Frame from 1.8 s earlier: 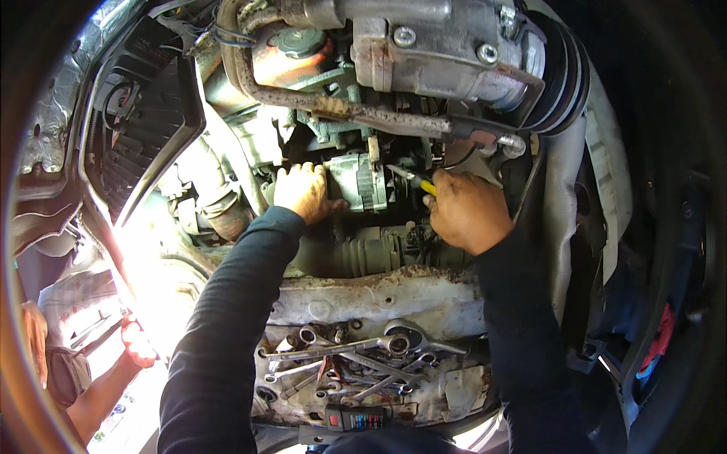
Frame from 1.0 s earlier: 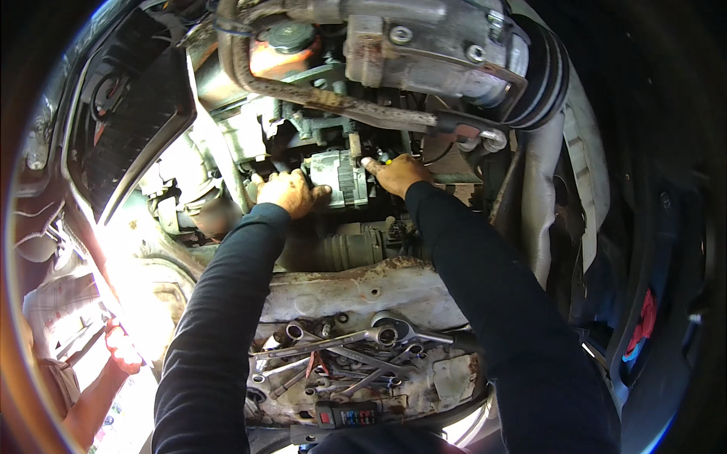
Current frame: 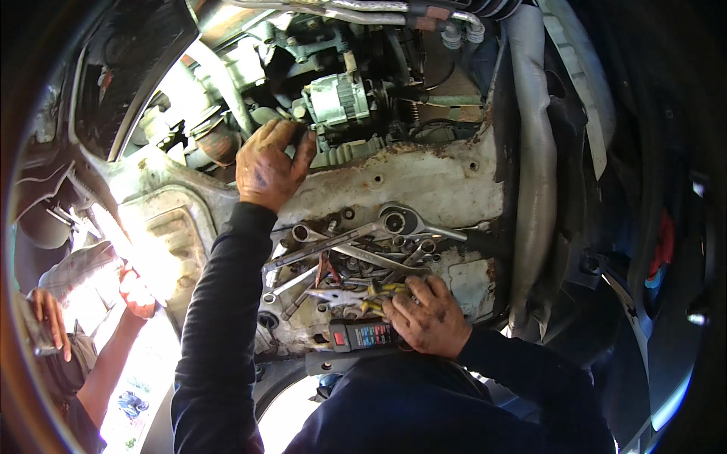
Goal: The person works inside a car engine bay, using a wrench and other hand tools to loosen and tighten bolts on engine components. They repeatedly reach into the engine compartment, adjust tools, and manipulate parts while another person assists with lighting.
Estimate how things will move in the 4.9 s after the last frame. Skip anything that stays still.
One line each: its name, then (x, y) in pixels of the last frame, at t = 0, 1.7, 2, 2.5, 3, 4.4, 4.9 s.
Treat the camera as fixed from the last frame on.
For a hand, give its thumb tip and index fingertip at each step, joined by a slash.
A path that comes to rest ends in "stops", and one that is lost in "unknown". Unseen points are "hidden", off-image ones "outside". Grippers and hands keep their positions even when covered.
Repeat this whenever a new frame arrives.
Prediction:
yellow-handled pliers: (363, 297) (382, 280) stops
L-shaped socket wrench: hidden (430, 197) (416, 96) hidden hidden hidden (363, 82)
left hand: (308, 129)/(294, 126) (295, 135)/(287, 131) (290, 136)/(282, 134) (283, 142)/(280, 136) (279, 146)/(279, 139) (287, 145)/(286, 136) (288, 144)/(287, 136)
right hand: (395, 319)/(390, 302) (483, 199)/(467, 191) (420, 100)/(411, 93) (368, 93)/(367, 85) (350, 74)/(350, 77) (359, 67)/(361, 82) (362, 59)/(350, 63)

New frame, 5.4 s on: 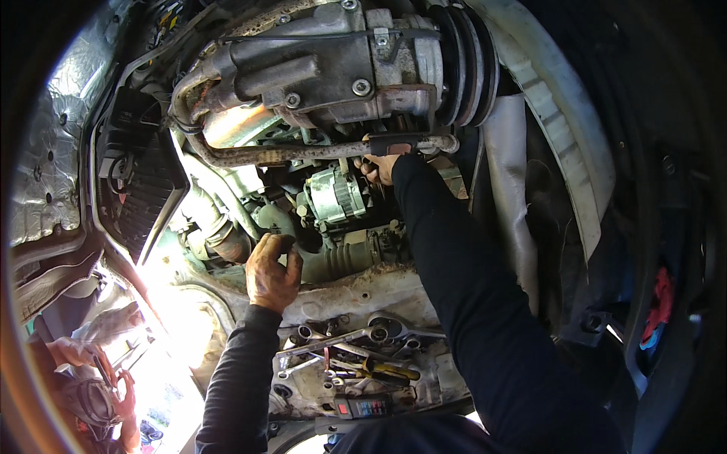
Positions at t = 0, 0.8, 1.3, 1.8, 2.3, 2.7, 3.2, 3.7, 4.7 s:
L-shaped socket wrench: (366, 166) (360, 167) (366, 173) (374, 181) (400, 385) hidden hidden hidden (425, 331)
chrome ratchet wrench: (393, 328) (393, 328) (393, 328) (393, 328) (393, 328) (393, 328) (395, 320) (398, 363) (426, 413)
chrome swivel socket extension: hidden hidden hidden hidden hidden (286, 353) (292, 343) (275, 339) (306, 424)
left hand: (293, 252)/(290, 242) (291, 251)/(290, 241) (289, 251)/(287, 241) (296, 242)/(287, 235) (304, 236)/(295, 228) (274, 310)/(264, 302) (290, 353)/(282, 342) (280, 349)/(268, 339) (326, 433)/(309, 409)
right hand: (358, 143)/(357, 154) (369, 135)/(354, 149) (351, 159)/(352, 168) (374, 176)/(375, 187) (423, 382)/(417, 369) (442, 361)/(439, 348) (414, 325)/(417, 303) (397, 362)/(394, 331) (438, 407)/(433, 382)

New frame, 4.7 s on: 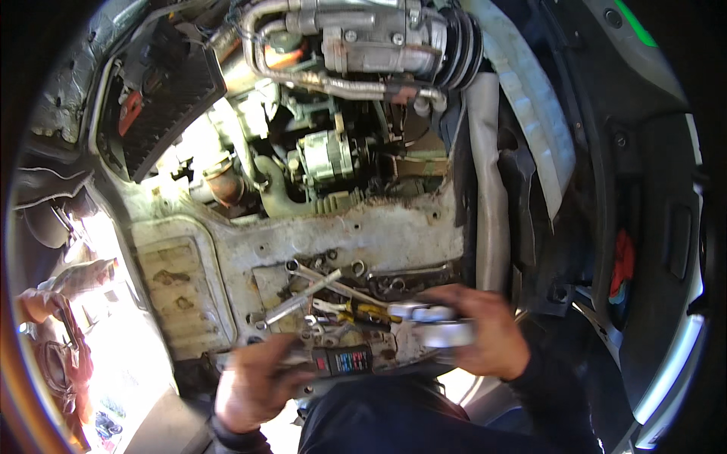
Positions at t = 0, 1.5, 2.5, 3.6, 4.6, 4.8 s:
chrome ratchet wrench: (432, 314) (374, 224) (374, 140) (352, 148) (358, 141) (359, 143)
chrome swivel socket extension: (293, 359) hidden (389, 253) stops
short chrome socket: (448, 335) (344, 231) (363, 125) hidden hidden hidden
left hand: (315, 369)/(298, 339) (347, 225)/(349, 205) (319, 176)/(315, 163) (303, 172)/(297, 165) (357, 115)/(359, 104) (348, 112)/(358, 99)
right hand: (433, 329)/(429, 297) (387, 253)/(377, 205) (360, 148)/(359, 154) (338, 130)/(334, 130) (352, 124)/(351, 118) (345, 122)/(343, 118)

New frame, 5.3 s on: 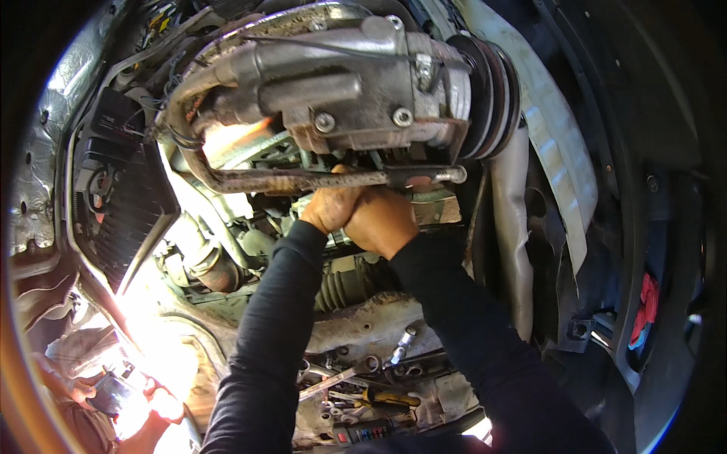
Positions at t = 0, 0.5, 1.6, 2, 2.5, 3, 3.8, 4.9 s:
chrome ratchet wrench: (360, 208) (363, 215) (368, 216) (383, 208) (369, 214) (368, 225) (366, 207) (378, 200)
left hand: (355, 191)/(365, 180) (376, 230)/(387, 225) (322, 207)/(320, 196) (325, 205)/(318, 191) (323, 206)/(313, 192) (331, 203)/(328, 192) (338, 196)/(338, 186) (344, 202)/(334, 188)
right hand: (347, 211)/(349, 202) (367, 259)/(364, 252) (354, 186)/(355, 178) (349, 176)/(352, 174) (348, 176)/(349, 183) (341, 177)/(340, 178) (353, 176)/(351, 176) (354, 172)/(347, 175)

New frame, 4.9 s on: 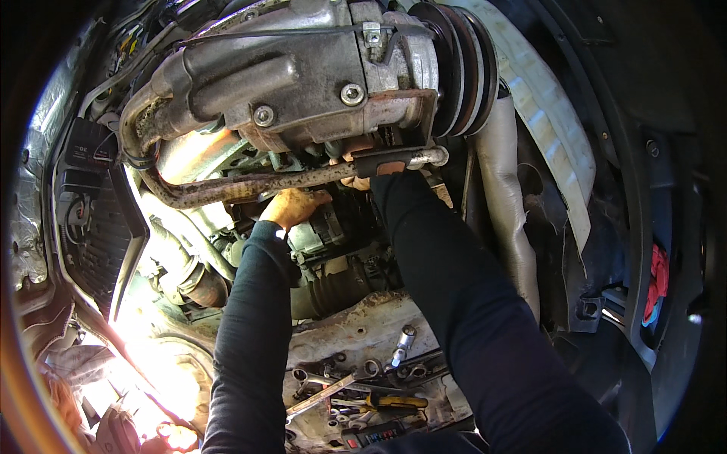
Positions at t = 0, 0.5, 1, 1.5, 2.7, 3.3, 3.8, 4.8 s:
chrome ratchet wrench: (366, 195) (348, 200) (356, 204) (363, 200) (386, 381) (394, 383) stops
short chrome socket: hidden hidden hidden hidden (355, 396) (341, 354) hidden hidden
left hand: (330, 201)/(318, 188) (329, 203)/(318, 189) (328, 206)/(325, 198) (313, 207)/(325, 204) (366, 405)/(348, 385) (347, 372)/(335, 337) (286, 303)/(267, 286) (267, 319)/(260, 304)
right hand: (337, 169)/(331, 172) (337, 169)/(332, 173) (334, 173)/(335, 172) (342, 172)/(343, 171) (400, 400)/(374, 363) (404, 383)/(384, 350) (335, 177)/(341, 189) (334, 157)/(338, 166)

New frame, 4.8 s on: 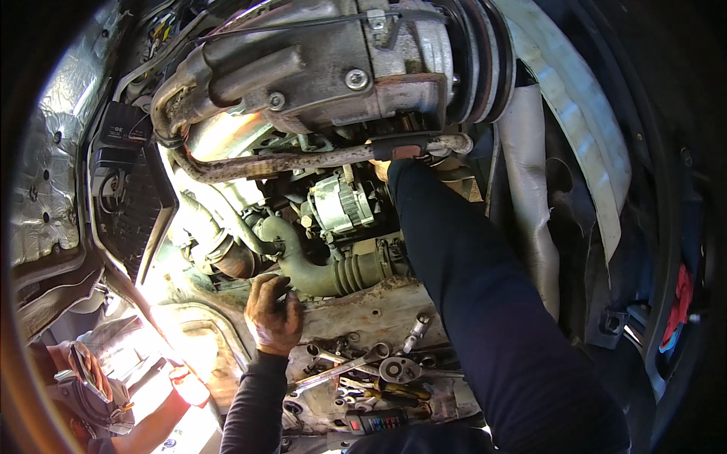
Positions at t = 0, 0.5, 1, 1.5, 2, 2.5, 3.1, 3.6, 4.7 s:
left hand: (289, 293)/(283, 278) (289, 295)/(286, 281) (290, 293)/(286, 279) (292, 294)/(287, 280) (292, 293)/(286, 281) (289, 293)/(286, 282) (289, 295)/(288, 283) (292, 296)/(290, 284) (319, 266)/(311, 255)
right hand: (371, 141)/(375, 150) (366, 142)/(371, 149) (370, 142)/(374, 150) (368, 142)/(373, 149) (367, 143)/(372, 148) (365, 143)/(370, 147) (364, 143)/(369, 146) (364, 153)/(369, 149) (348, 152)/(353, 137)

